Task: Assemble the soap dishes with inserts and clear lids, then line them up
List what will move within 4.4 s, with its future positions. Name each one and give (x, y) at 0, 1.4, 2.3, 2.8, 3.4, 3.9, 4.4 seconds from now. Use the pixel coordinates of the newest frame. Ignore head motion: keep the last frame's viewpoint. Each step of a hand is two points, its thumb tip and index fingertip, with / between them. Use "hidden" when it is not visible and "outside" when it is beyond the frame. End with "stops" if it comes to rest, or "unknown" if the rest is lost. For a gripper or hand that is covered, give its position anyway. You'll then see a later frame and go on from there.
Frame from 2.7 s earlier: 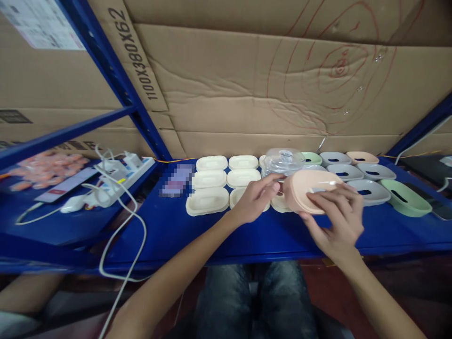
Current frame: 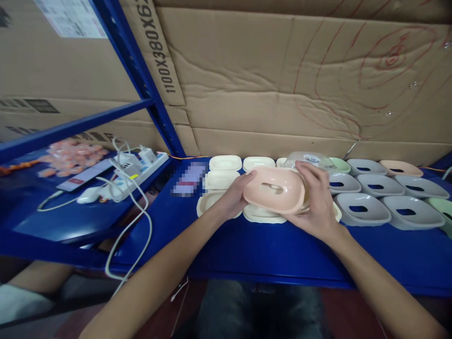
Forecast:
pink soap dish: (274, 190) (268, 185) (257, 174) (259, 175) (265, 184) stops
cream soap dish insert: (277, 196) (267, 184) (257, 175) (260, 175) hidden hidden hidden
clear lid with sticker: (309, 162) (309, 162) (306, 167) (319, 159) (269, 183) stops
left hand: (260, 169)/(270, 174) (261, 174)/(257, 171) (240, 162)/(251, 162) (243, 159)/(257, 162) (252, 165)/(263, 167) (250, 165)/(264, 168) (267, 177)/(266, 169)
right hand: (275, 206)/(299, 165) (283, 190)/(282, 176) (298, 175)/(300, 151) (296, 175)/(319, 136) (256, 205)/(268, 167) stops

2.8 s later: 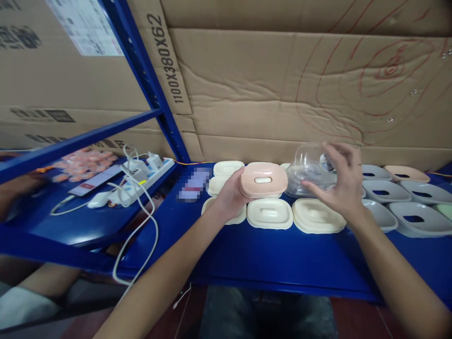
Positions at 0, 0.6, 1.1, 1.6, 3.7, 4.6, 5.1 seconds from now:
pink soap dish: (263, 181) (270, 191) (270, 193) (270, 193) (168, 232) (178, 229) (174, 231)
clear lid with sticker: (322, 166) (274, 189) (273, 190) (272, 191) (167, 228) (177, 225) (173, 226)
left hand: (247, 166)/(261, 168) (256, 171)/(267, 173) (254, 172)/(268, 174) (271, 183)/(269, 175) (139, 233)/(146, 223) (189, 239)/(185, 217) (263, 174)/(261, 177)
right hand: (299, 181)/(322, 143) (261, 210)/(272, 173) (259, 213)/(273, 172) (260, 212)/(273, 173) (279, 205)/(272, 189) (286, 195)/(283, 184) (306, 186)/(309, 159)

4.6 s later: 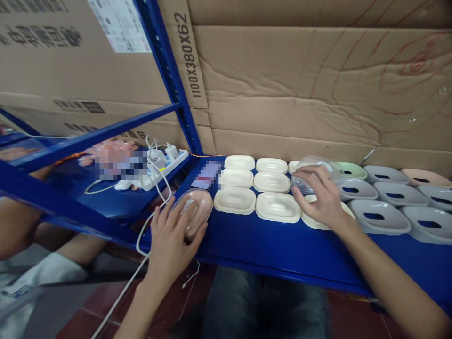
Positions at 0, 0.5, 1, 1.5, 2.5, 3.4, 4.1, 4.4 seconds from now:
clear lid with sticker: (318, 169) (318, 172) (316, 171) (320, 167) (323, 163) (278, 174) (274, 196) (276, 196)
cream soap dish insert: (326, 213) (326, 213) (326, 213) (326, 213) (326, 213) (326, 213) (331, 209) (332, 202)
left hand: (201, 223)/(199, 203) (274, 165)/(272, 168) (279, 177)/(275, 182) (287, 187)/(286, 189) (291, 213)/(285, 200) (275, 170)/(273, 162) (269, 180)/(271, 175) (280, 178)/(277, 180)
right hand: (295, 188)/(293, 177) (315, 183)/(321, 156) (314, 179)/(320, 156) (318, 175)/(325, 154) (319, 173)/(327, 150) (318, 179)/(318, 168) (328, 224)/(321, 220) (329, 224)/(321, 216)

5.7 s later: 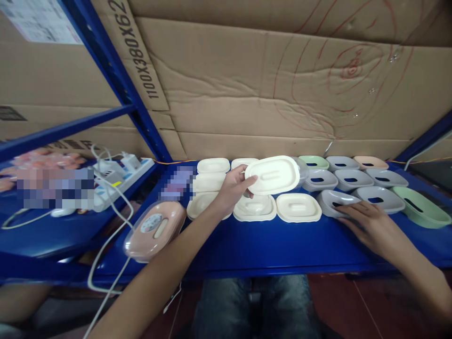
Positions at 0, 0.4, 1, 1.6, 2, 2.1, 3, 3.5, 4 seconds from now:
clear lid with sticker: (254, 203) (254, 203) (254, 203) (254, 203) (254, 203) (254, 203) (252, 197) (245, 188) (248, 178)
cream soap dish insert: (272, 175) (268, 176) (258, 177) (260, 176) (265, 173) (267, 175) (285, 166) (284, 167) hidden
gray soap dish: (339, 202) (338, 194) (258, 168) (261, 174) (266, 174) (268, 176) (288, 167) (287, 168) hidden
left hand: (265, 177)/(257, 174) (258, 172)/(255, 172) (240, 162)/(250, 159) (257, 170)/(252, 166) (258, 169)/(254, 161) (261, 171)/(258, 162) (250, 219)/(258, 190) (256, 209)/(247, 179) (264, 202)/(250, 157)
right hand: (341, 218)/(332, 209) (343, 212)/(338, 201) (268, 185)/(250, 179) (262, 192)/(253, 181) (277, 173)/(283, 155) (278, 172)/(278, 164) (296, 162)/(300, 162) (299, 163)/(301, 163) unknown

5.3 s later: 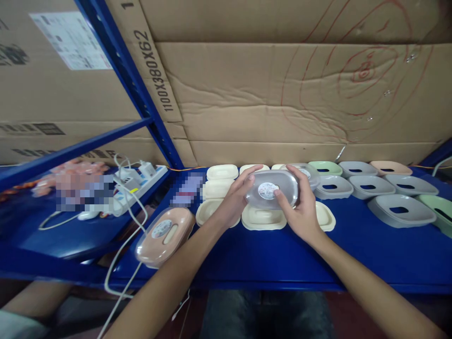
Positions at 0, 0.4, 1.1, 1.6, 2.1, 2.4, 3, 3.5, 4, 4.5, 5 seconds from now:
left hand: (257, 174)/(264, 167) (265, 182)/(265, 172) (253, 173)/(264, 170) (253, 172)/(263, 165) (253, 174)/(264, 167) (252, 171)/(266, 169) (258, 175)/(267, 171) (265, 183)/(268, 172) stops
right hand: (275, 191)/(286, 167) (273, 192)/(284, 169) (263, 212)/(282, 169) (269, 200)/(288, 168) (268, 203)/(288, 167) (265, 206)/(283, 169) (264, 206)/(282, 170) (263, 207)/(282, 173) (263, 208)/(282, 173) (262, 209)/(280, 173) (262, 211)/(277, 172)

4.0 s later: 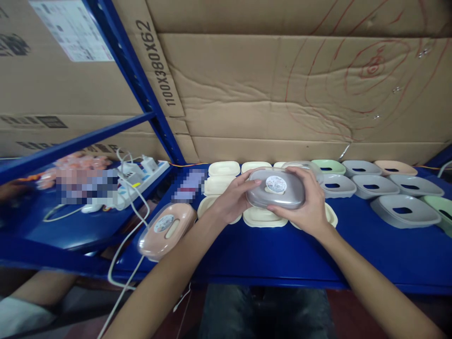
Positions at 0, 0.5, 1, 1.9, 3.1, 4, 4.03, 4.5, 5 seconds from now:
clear lid with sticker: (275, 187) (274, 187) (273, 187) (273, 187) (274, 185) (270, 212) (268, 215) (184, 260) (154, 225)
gray soap dish: (275, 191) (274, 191) (273, 191) (273, 191) (274, 188) (270, 214) (268, 217) (186, 263) (156, 229)
left hand: (266, 180)/(271, 171) (266, 181)/(268, 171) (265, 180)/(266, 171) (267, 181)/(266, 171) (268, 182)/(264, 170) (263, 234)/(270, 195) (260, 237)/(267, 198) (192, 268)/(177, 239) (167, 233)/(136, 210)
right hand: (264, 206)/(285, 171) (264, 206)/(283, 171) (264, 208)/(280, 170) (263, 208)/(279, 170) (285, 184)/(282, 171) (285, 192)/(271, 184) (285, 194)/(269, 186) (289, 181)/(273, 187) (288, 180)/(274, 188)

